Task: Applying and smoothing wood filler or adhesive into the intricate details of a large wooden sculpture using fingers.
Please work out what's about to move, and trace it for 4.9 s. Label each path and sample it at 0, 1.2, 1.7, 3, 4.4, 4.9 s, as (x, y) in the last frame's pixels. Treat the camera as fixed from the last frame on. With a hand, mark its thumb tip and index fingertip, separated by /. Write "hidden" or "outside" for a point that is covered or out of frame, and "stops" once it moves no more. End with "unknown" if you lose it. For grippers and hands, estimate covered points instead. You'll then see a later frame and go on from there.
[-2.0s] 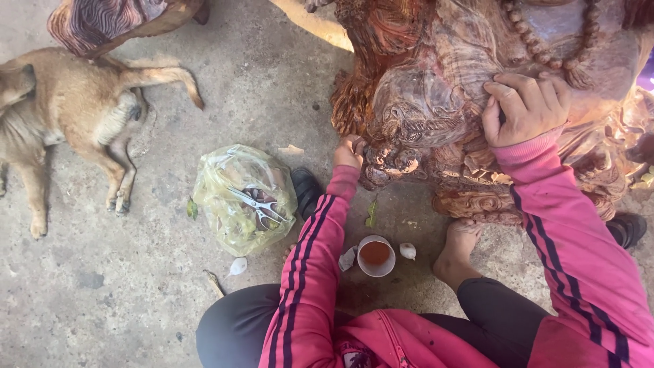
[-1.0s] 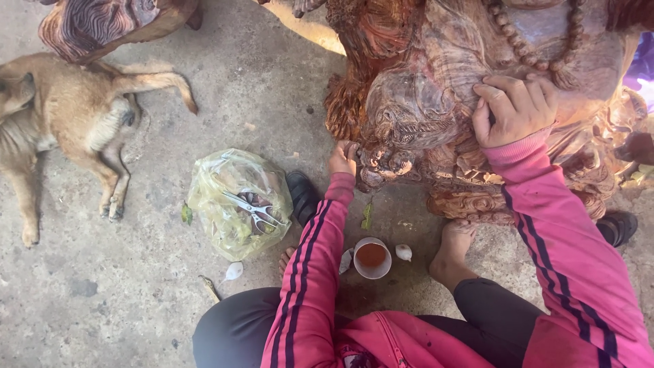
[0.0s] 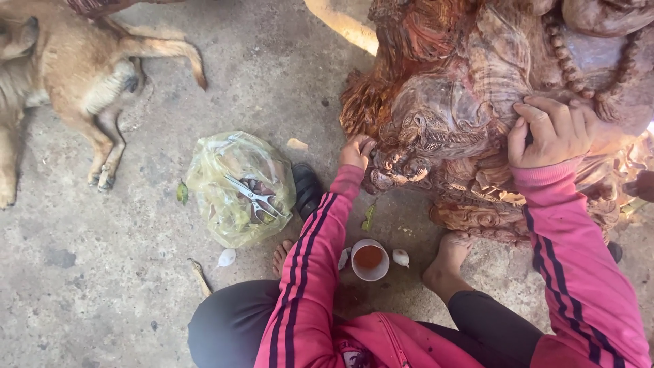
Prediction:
left hand: (373, 144)/(371, 140) (369, 148)/(362, 150) (374, 150)/(365, 148) (375, 141)/(371, 136) (387, 142)/(386, 136) (385, 143)/(385, 143)
right hand: (521, 116)/(518, 105) (525, 118)/(523, 107) (525, 119)/(524, 110) (524, 123)/(521, 113) (516, 117)/(507, 110) (503, 119)/(497, 111)

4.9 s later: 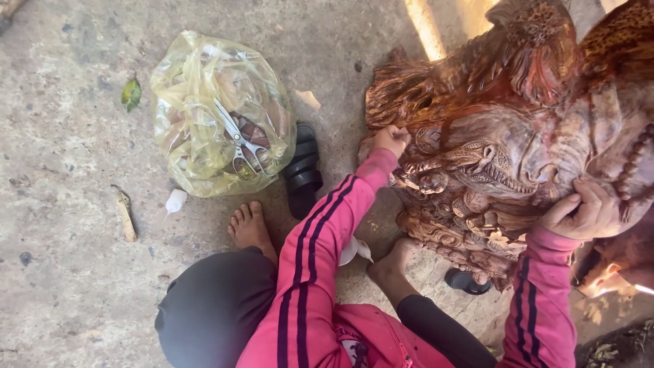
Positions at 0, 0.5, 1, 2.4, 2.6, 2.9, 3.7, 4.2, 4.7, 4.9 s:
small brown piece of sandpaper: hidden hidden hidden hidden hidden hidden hidden hidden (402, 114) (398, 131)
left hand: (408, 140)/(406, 140) (397, 140)/(400, 135) (397, 133)/(398, 130) (400, 123)/(397, 122) (412, 123)/(405, 125) (401, 126)/(392, 130) (403, 131)/(395, 133) (405, 129)/(396, 131) (414, 115)/(404, 116) (398, 128)/(396, 125)
right hand: (577, 193)/(576, 184) (581, 198)/(578, 187) (581, 197)/(578, 187) (579, 196)/(579, 186) (580, 197)/(579, 187) (583, 199)/(581, 187) (580, 194)/(577, 184) (581, 192)/(580, 180) (583, 192)/(587, 183) (588, 194)/(590, 185)

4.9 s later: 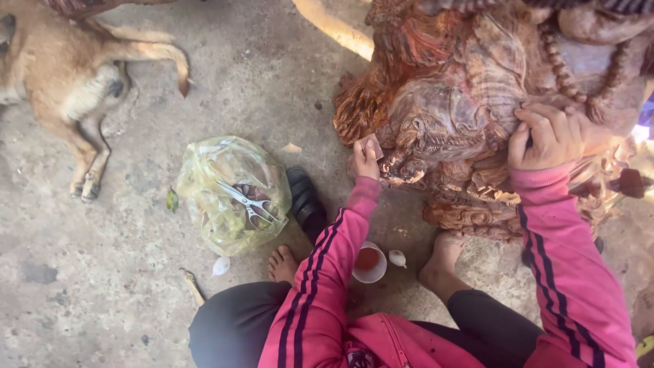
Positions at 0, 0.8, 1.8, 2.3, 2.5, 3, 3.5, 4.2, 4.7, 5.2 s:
small brown piece of sandpaper: (372, 145) (376, 144) (374, 148) (371, 124) (370, 140) (368, 141) hidden hidden hidden hidden
left hand: (370, 143)/(369, 141) (382, 138)/(379, 142) (375, 146)/(372, 145) (377, 122)/(373, 122) (374, 135)/(373, 136) (368, 137)/(366, 137) (368, 127)/(363, 118) (376, 139)/(374, 116) (375, 144)/(371, 114) (380, 149)/(375, 119)
right hand: (524, 121)/(519, 112) (526, 126)/(526, 117) (523, 122)/(520, 115) (523, 128)/(518, 119) (522, 128)/(517, 118) (516, 128)/(513, 119) (503, 123)/(503, 112) (505, 119)/(508, 114) (503, 113)/(507, 109) (507, 115)/(509, 109)

